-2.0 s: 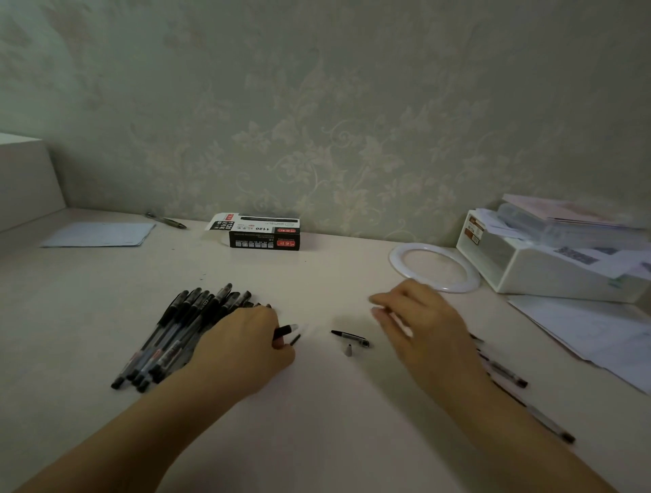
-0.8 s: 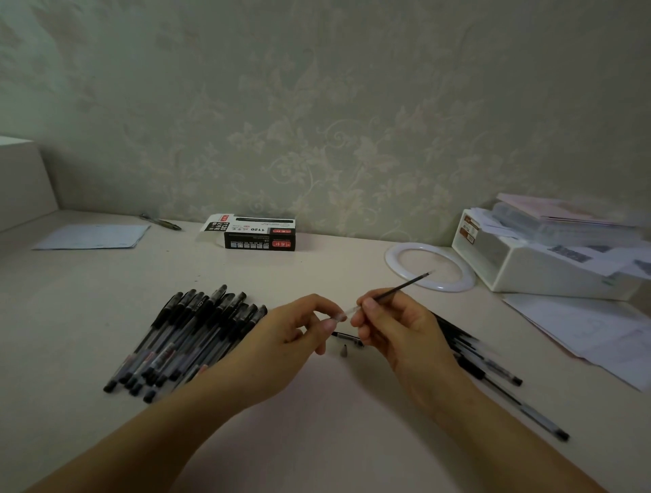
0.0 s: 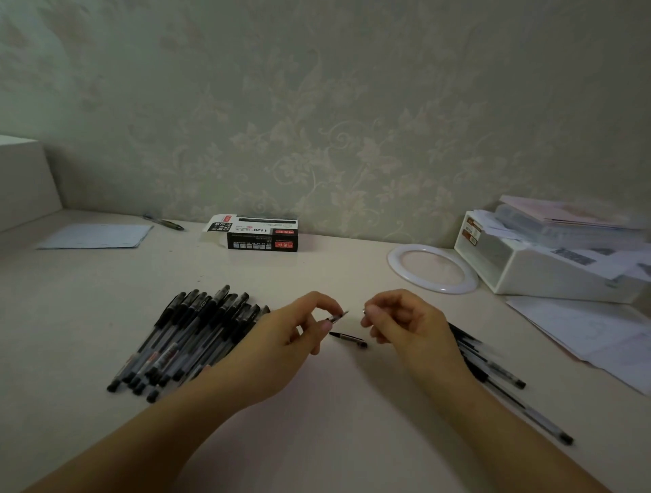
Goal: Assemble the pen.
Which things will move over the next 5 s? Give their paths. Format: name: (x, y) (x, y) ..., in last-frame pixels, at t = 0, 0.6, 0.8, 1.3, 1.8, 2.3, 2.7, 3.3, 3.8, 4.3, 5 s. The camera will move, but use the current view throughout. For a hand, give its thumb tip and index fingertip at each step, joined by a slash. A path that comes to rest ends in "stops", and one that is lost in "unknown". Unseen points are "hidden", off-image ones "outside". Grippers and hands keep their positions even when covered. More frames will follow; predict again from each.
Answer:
black gel pen: (325, 322) (327, 332) (319, 337) (323, 338) (323, 338) (303, 317) (306, 329) (317, 335) (258, 283) (216, 296) hidden
black gel pen: hidden hidden (399, 315) (399, 315) (399, 315) (399, 315) (399, 315) (399, 315) (401, 316) (403, 316) (347, 314)
pen cap with black clip: (349, 338) (349, 338) (349, 338) (349, 338) (349, 338) (349, 338) (350, 324) (343, 337) (277, 272) hidden hidden
pen cap with black clip: hidden hidden (387, 304) (387, 304) (387, 304) (387, 304) (387, 304) (387, 304) (387, 304) (388, 304) (377, 281)
silver pen tip cone: (364, 312) (345, 328) (343, 335) (346, 337) (348, 336) (330, 311) (332, 329) hidden hidden hidden hidden
left hand: (330, 319)/(345, 314) (338, 330)/(348, 324) (340, 338)/(338, 337) (344, 343)/(340, 341) (345, 344)/(343, 341) (319, 316)/(319, 315) (320, 329)/(322, 326) (333, 335)/(330, 334) (262, 277)/(258, 275) (219, 291)/(207, 294) (339, 308)/(336, 307)
right hand: (367, 312)/(366, 311) (352, 328)/(349, 321) (347, 336)/(346, 332) (346, 324)/(352, 349) (346, 322)/(361, 359) (346, 326)/(349, 319) (356, 328)/(350, 329) (345, 338)/(335, 333) (377, 308)/(375, 297) (406, 324)/(415, 327) (346, 317)/(339, 326)

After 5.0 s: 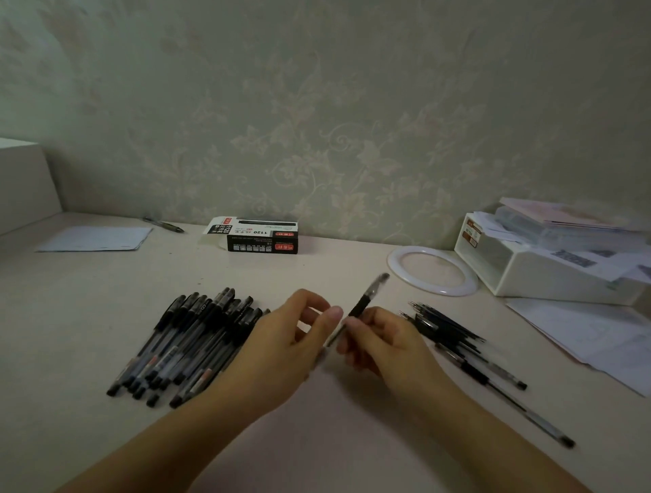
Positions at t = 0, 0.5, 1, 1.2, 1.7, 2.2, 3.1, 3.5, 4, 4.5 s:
black gel pen: (348, 318) (324, 337) (325, 336) (324, 337) (327, 340) (338, 333) (335, 349) (329, 345) (330, 341) (329, 337)
pen cap with black clip: (377, 285) (349, 322) hidden hidden hidden hidden (363, 341) (345, 335) hidden hidden
left hand: (340, 312)/(337, 311) (341, 336)/(340, 342) (345, 334)/(335, 339) (347, 335)/(335, 340) (350, 336)/(339, 346) (347, 335)/(337, 347) (342, 348)/(345, 340) (343, 345)/(336, 342) (351, 346)/(337, 345) (345, 338)/(339, 347)
right hand: (346, 320)/(339, 330) (344, 327)/(342, 330) (343, 325)/(342, 338) (342, 325)/(341, 340) (342, 325)/(344, 339) (341, 322)/(340, 337) (363, 341)/(356, 337) (349, 324)/(349, 333) (347, 327)/(346, 344) (349, 331)/(347, 338)

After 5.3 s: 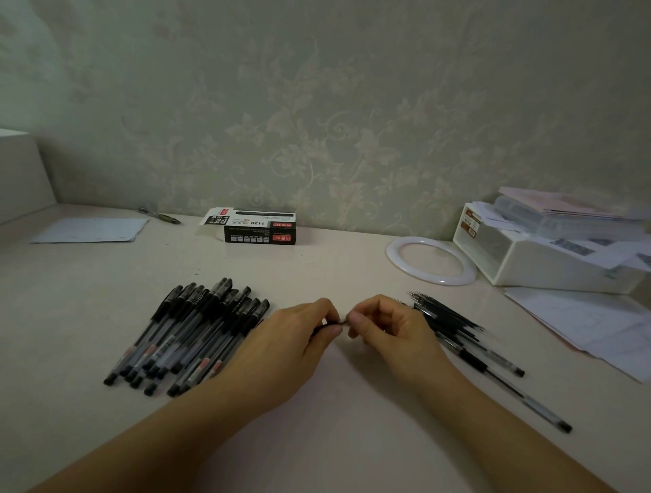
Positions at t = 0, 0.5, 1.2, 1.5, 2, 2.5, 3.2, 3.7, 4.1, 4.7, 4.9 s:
black gel pen: (324, 326) (323, 319) (326, 319) (321, 316) (309, 307) (232, 303) (260, 312) (322, 326) stops
silver pen tip cone: (347, 322) (345, 346) (350, 344) stops
black ink refill: hidden (342, 314) (348, 312) (429, 287) (418, 313) hidden hidden hidden hidden hidden hidden
black ink refill: hidden hidden hidden hidden hidden hidden (275, 319) (400, 280) (385, 295) stops
left hand: (342, 325)/(341, 327) (335, 317)/(342, 313) (345, 320)/(340, 316) (332, 317)/(329, 315) (320, 306)/(316, 307) (252, 316)/(236, 314) (269, 320)/(251, 326) (340, 321)/(346, 316) (345, 319)/(354, 319) (346, 321)/(356, 329) (343, 317)/(354, 326)
right hand: (349, 316)/(347, 322) (343, 341)/(351, 342) (354, 311)/(341, 306) (450, 264)/(438, 269) (401, 306)/(397, 306) (388, 305)/(384, 294) (376, 302)/(367, 291) (380, 285)/(370, 292) (372, 292)/(359, 304) stops

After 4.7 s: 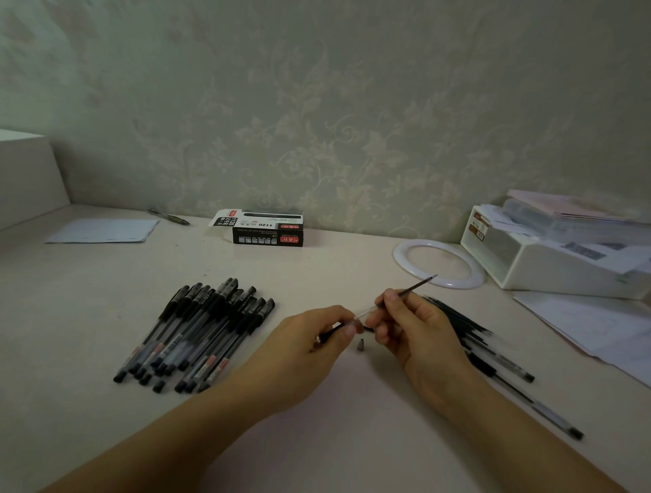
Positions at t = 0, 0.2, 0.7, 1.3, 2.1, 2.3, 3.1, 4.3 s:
black gel pen: (330, 332) (327, 330) (331, 333) (320, 331) (332, 337) (330, 331) (330, 330) (316, 329)
pen cap with black clip: (367, 328) (367, 328) (367, 328) (367, 328) (367, 328) hidden hidden (362, 315)
silver pen tip cone: (360, 345) (360, 345) (362, 331) (363, 317) (355, 333) (351, 327) (352, 326) (343, 325)
black ink refill: (399, 295) (397, 295) (379, 303) (347, 319) hidden hidden hidden hidden
left hand: (354, 323)/(364, 332) (351, 319)/(362, 328) (355, 324)/(361, 329) (344, 321)/(355, 320) (351, 334)/(352, 336) (349, 331)/(349, 330) (347, 329)/(351, 328) (333, 325)/(337, 324)
right hand: (383, 293)/(373, 305) (381, 293)/(370, 305) (356, 309)/(347, 324) (365, 318)/(366, 323) (355, 318)/(360, 347) (351, 319)/(352, 332) (353, 315)/(355, 337) (363, 319)/(353, 318)

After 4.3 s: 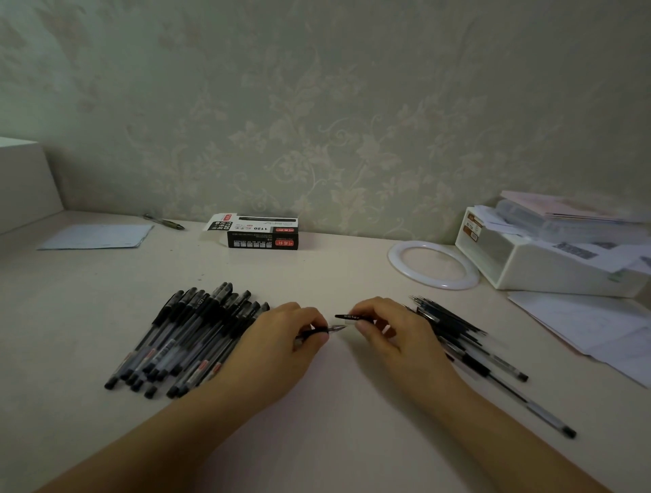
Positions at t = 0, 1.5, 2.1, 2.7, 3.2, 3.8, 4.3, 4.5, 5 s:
black gel pen: (310, 332) (320, 334) (292, 333) (273, 312) (262, 324) (244, 344) stops
black gel pen: (506, 387) (506, 387) (506, 387) (474, 362) (452, 345) (409, 398) (331, 331) (329, 339) (319, 323)
pen cap with black clip: (355, 317) (348, 331) (314, 328) hidden hidden (276, 313) stops
pen cap with black clip: (452, 348) (452, 348) (452, 348) hidden hidden (378, 336) (355, 330) (354, 326) (351, 315)
left hand: (327, 327)/(332, 327) (334, 333)/(337, 333) (303, 324)/(298, 316) (281, 311)/(280, 297) (326, 327)/(326, 331) (361, 358)/(374, 349) (334, 331)/(342, 324) (344, 341)/(341, 344) (342, 321)/(316, 326)
right hand: (358, 322)/(348, 321) (349, 336)/(340, 334) (339, 331)/(334, 315) (404, 313)/(407, 315) (436, 329)/(439, 331) (365, 313)/(364, 323) (356, 311)/(360, 319) (341, 328)/(340, 337) (353, 318)/(352, 316)

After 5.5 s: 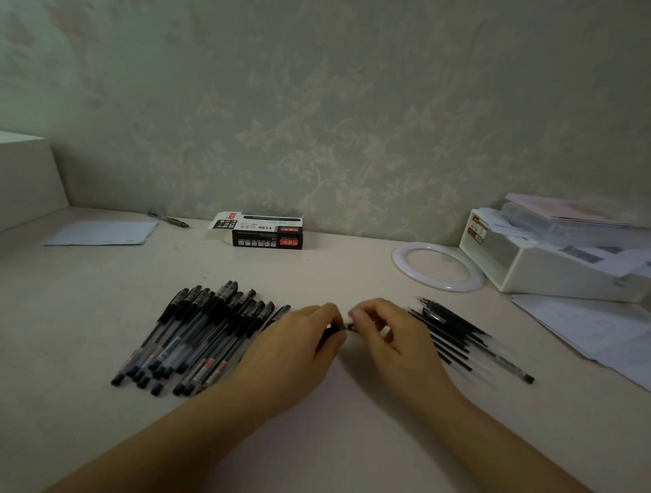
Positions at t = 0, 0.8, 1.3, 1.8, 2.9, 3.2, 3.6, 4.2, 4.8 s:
black gel pen: (331, 330) (334, 332) (332, 330) (328, 322) (324, 319) (315, 321) (322, 327) (222, 294) (239, 303)
silver pen tip cone: (350, 326) (349, 328) (348, 327) hidden (360, 338) (360, 338) (360, 338) (360, 338) hidden
black ink refill: hidden hidden hidden (345, 319) (439, 274) (410, 322) hidden hidden hidden
left hand: (349, 331)/(343, 332) (352, 338)/(343, 336) (346, 328)/(347, 338) (340, 319)/(346, 318) (335, 316)/(346, 299) (330, 322)/(335, 305) (332, 326)/(337, 309) (239, 305)/(238, 300) (264, 313)/(257, 310)
right hand: (353, 313)/(347, 321) (349, 321)/(347, 338) (349, 328)/(347, 328) (362, 337)/(356, 336) (441, 270)/(428, 275) (411, 314)/(405, 318) (400, 314)/(397, 306) (253, 356)/(237, 312) (283, 342)/(266, 334)

